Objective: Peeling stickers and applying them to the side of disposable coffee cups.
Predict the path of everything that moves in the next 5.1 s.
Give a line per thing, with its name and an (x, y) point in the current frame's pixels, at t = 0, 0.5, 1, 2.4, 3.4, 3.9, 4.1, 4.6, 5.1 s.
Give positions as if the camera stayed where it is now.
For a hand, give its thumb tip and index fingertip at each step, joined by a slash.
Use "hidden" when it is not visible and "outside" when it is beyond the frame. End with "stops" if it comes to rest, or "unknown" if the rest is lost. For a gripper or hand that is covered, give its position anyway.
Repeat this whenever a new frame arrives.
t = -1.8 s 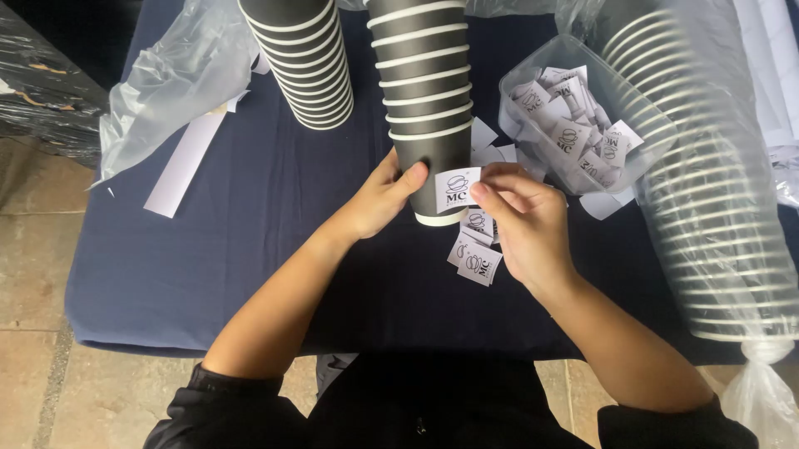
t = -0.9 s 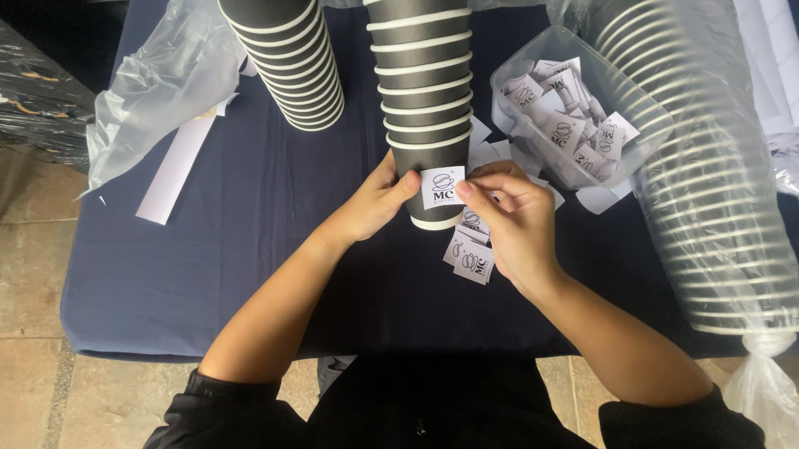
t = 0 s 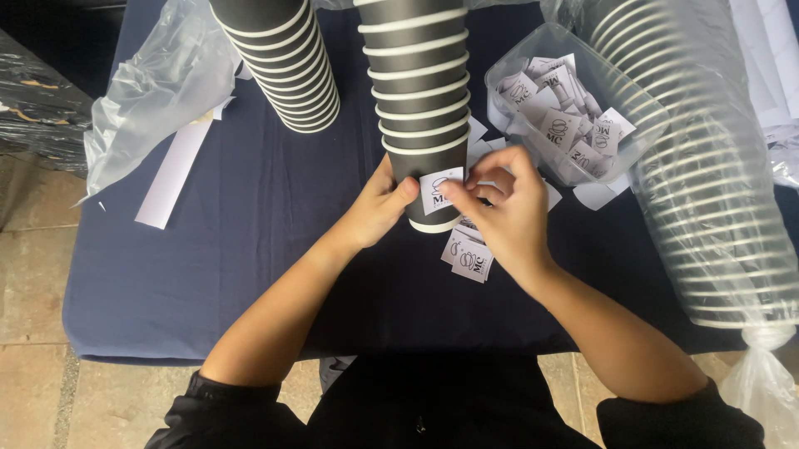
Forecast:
stack of black paper cups: (419, 92) (425, 96) (427, 95) (647, 101) (408, 163) (423, 99) (414, 92) (413, 85) (413, 85)
black paper cup: (429, 190) (446, 200) (435, 202) (403, 180) (341, 59) (453, 14) hidden hidden hidden
black paper cup: hidden hidden hidden (595, 204) (492, 290) hidden hidden hidden hidden
white MC logo sticker: (442, 191) (459, 199) (444, 202) (415, 178) hidden hidden hidden hidden hidden
white MC logo sticker: (468, 218) (468, 218) (468, 218) (468, 218) (468, 218) (468, 218) (468, 218) (469, 219) (480, 197)
left hand: (419, 174)/(429, 132) (429, 190)/(437, 141) (407, 170)/(424, 132) (398, 155)/(372, 140) (395, 212)/(354, 102) (434, 201)/(382, 98) (431, 196)/(370, 85) (397, 191)/(349, 140) (441, 217)/(450, 204)
right hand: (443, 187)/(474, 168) (491, 168)/(472, 122) (411, 219)/(470, 121) (600, 137)/(535, 89) (475, 275)/(439, 163) (467, 164)/(463, 123) (486, 176)/(480, 166) (472, 235)/(476, 202) (489, 188)/(489, 191)

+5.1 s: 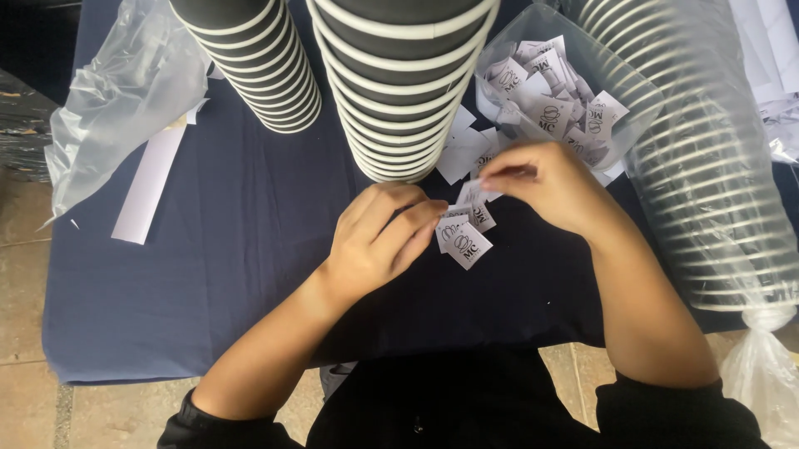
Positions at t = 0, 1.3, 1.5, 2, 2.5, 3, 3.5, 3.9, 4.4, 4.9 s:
black paper cup: hidden hidden hidden hidden hidden hidden hidden hidden (394, 177) (416, 187)
white MC logo sticker: (474, 193) (431, 181) (431, 181) (432, 186) (433, 186) (439, 206) (443, 193) (438, 194) (454, 198) (430, 191)
left hand: (436, 219)/(445, 204) (431, 207)/(438, 202) (431, 207)/(438, 205) (434, 211)/(440, 211) (436, 212)/(442, 213) (443, 218)/(446, 224) (423, 199)/(421, 197) (427, 198)/(416, 189) (433, 190)/(381, 104) (412, 164)/(406, 118)
right hand: (483, 183)/(483, 185) (449, 206)/(445, 199) (448, 206)/(444, 200) (451, 212)/(449, 206) (451, 216)/(450, 207) (455, 222)/(452, 217) (509, 141)/(498, 128) (453, 190)/(458, 186) (460, 190)/(456, 191) (446, 189)/(449, 187)

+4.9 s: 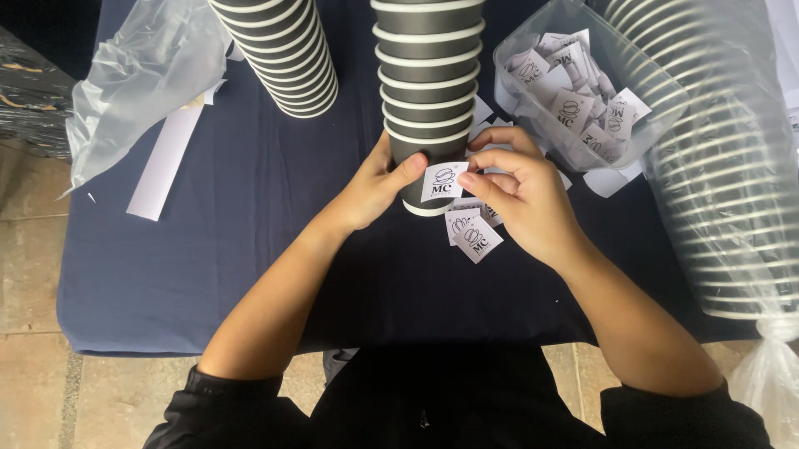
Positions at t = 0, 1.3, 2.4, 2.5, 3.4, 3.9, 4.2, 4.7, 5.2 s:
stack of black paper cups: (429, 81) (429, 82) (439, 97) (439, 97) (490, 89) (529, 91) (708, 86) (474, 223) (411, 147)
black paper cup: (429, 177) (431, 177) (449, 215) (447, 217) (457, 229) (454, 244) (448, 257) (246, 99) (367, 12)
black paper cup: hidden hidden hidden hidden hidden hidden (584, 181) (598, 302) (483, 299)
white MC logo sticker: (444, 181) (442, 180) (458, 216) (451, 221) (470, 233) (461, 256) (452, 278) (247, 98) hidden
left hand: (427, 153)/(423, 108) (427, 154)/(424, 105) (418, 188)/(429, 132) (417, 186)/(428, 129) (486, 232)/(464, 145) (486, 247)/(480, 215) (475, 272)/(481, 242) (210, 140)/(172, 93) (386, 235)/(300, 68)
right hand: (461, 179)/(464, 178) (452, 175)/(460, 174) (424, 233)/(504, 102) (447, 197)/(503, 96) (462, 191)/(508, 97) (452, 233)/(440, 155) (549, 235)/(510, 178) (572, 310)/(486, 248) (499, 296)/(449, 181)

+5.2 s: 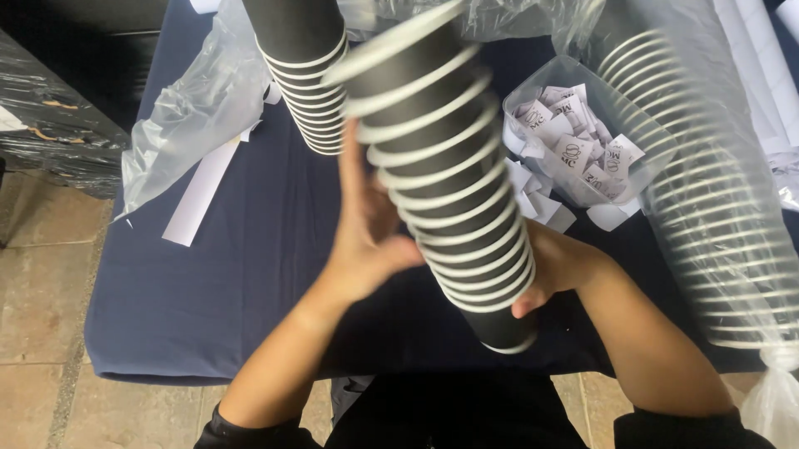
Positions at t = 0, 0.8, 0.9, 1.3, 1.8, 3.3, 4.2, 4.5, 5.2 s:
stack of black paper cups: (443, 181) (443, 110) (440, 110) (438, 106) stops
black paper cup: (502, 324) (425, 193) (422, 192) (421, 191) (431, 189) stops
left hand: (426, 256)/(349, 113) (452, 203)/(407, 119) (449, 202)/(405, 119) (446, 199)/(403, 118) (445, 189)/(377, 108) (475, 219)/(473, 211) (465, 223)/(473, 224) stops
right hand: (517, 322)/(467, 213) (482, 216)/(482, 187) (488, 212)/(487, 189) (509, 206)/(505, 174) (533, 181)/(529, 177) (479, 215)/(475, 207) (480, 225)/(474, 219) stops

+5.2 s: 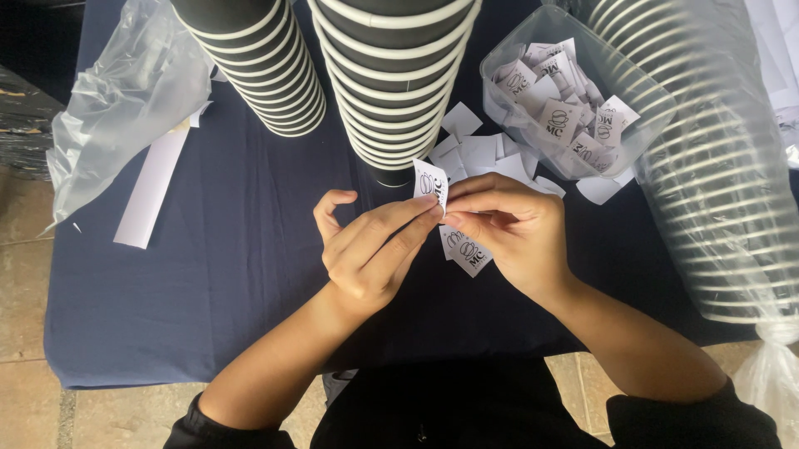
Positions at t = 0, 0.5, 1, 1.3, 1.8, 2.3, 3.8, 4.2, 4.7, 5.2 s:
stack of black paper cups: (393, 77) (393, 77) (393, 77) (393, 77) (393, 77) (393, 77) (415, 83) (416, 83) (415, 84) (415, 92)
black paper cup: (393, 176) (393, 176) (393, 176) (393, 176) (393, 176) (393, 176) (423, 189) (423, 189) (424, 190) (430, 198)
white MC logo sticker: (431, 183) (431, 183) (431, 180) (438, 182) (421, 182) (459, 223) (435, 195) stops
left hand: (431, 216)/(438, 219) (432, 216)/(441, 217) (432, 213)/(442, 214) (451, 226)/(445, 208) (412, 210)/(409, 209) (446, 236)/(445, 246) (414, 161)/(406, 118) (411, 162)/(405, 118) (410, 164)/(402, 118) (402, 169)/(413, 131)
right hand: (450, 213)/(445, 207) (453, 213)/(448, 207) (454, 215)/(446, 206) (455, 211)/(451, 203) (511, 159)/(510, 157) (471, 200)/(464, 205) (447, 184)/(457, 188) (446, 183)/(456, 186) (443, 183)/(455, 187) (452, 168)/(474, 184)

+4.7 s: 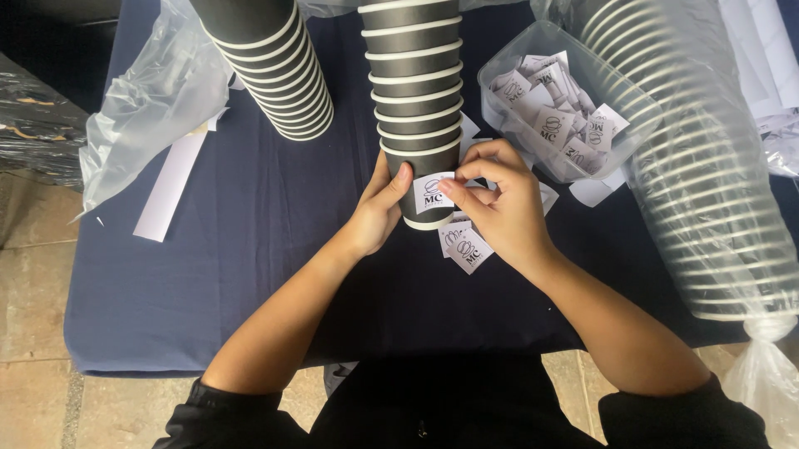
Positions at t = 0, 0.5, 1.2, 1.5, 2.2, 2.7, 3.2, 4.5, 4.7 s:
stack of black paper cups: (416, 90) (416, 97) (425, 103) (496, 105) (662, 109) (449, 214) (389, 187) (428, 91) (428, 91)
black paper cup: (424, 190) (430, 198) (433, 205) (447, 215) (417, 208) (215, 118) (300, 87) hidden hidden
white MC logo sticker: (434, 191) (433, 198) (439, 205) (459, 230) (421, 219) (216, 128) hidden hidden hidden
white MC logo sticker: hidden hidden hidden hidden hidden hidden hidden (482, 198) (475, 215)
left hand: (411, 164)/(405, 123) (404, 168)/(415, 136) (447, 211)/(430, 148) (475, 262)/(447, 138) (427, 211)/(416, 138) (178, 173)/(205, 82) (289, 225)/(247, 80) (419, 201)/(399, 175) (457, 232)/(460, 233)
right hand: (441, 181)/(453, 184) (451, 168)/(471, 184) (460, 191)/(500, 102) (446, 196)/(497, 108) (548, 211)/(539, 114) (571, 294)/(475, 241) (500, 301)/(433, 200) (485, 206)/(471, 193) (477, 203)/(460, 199)

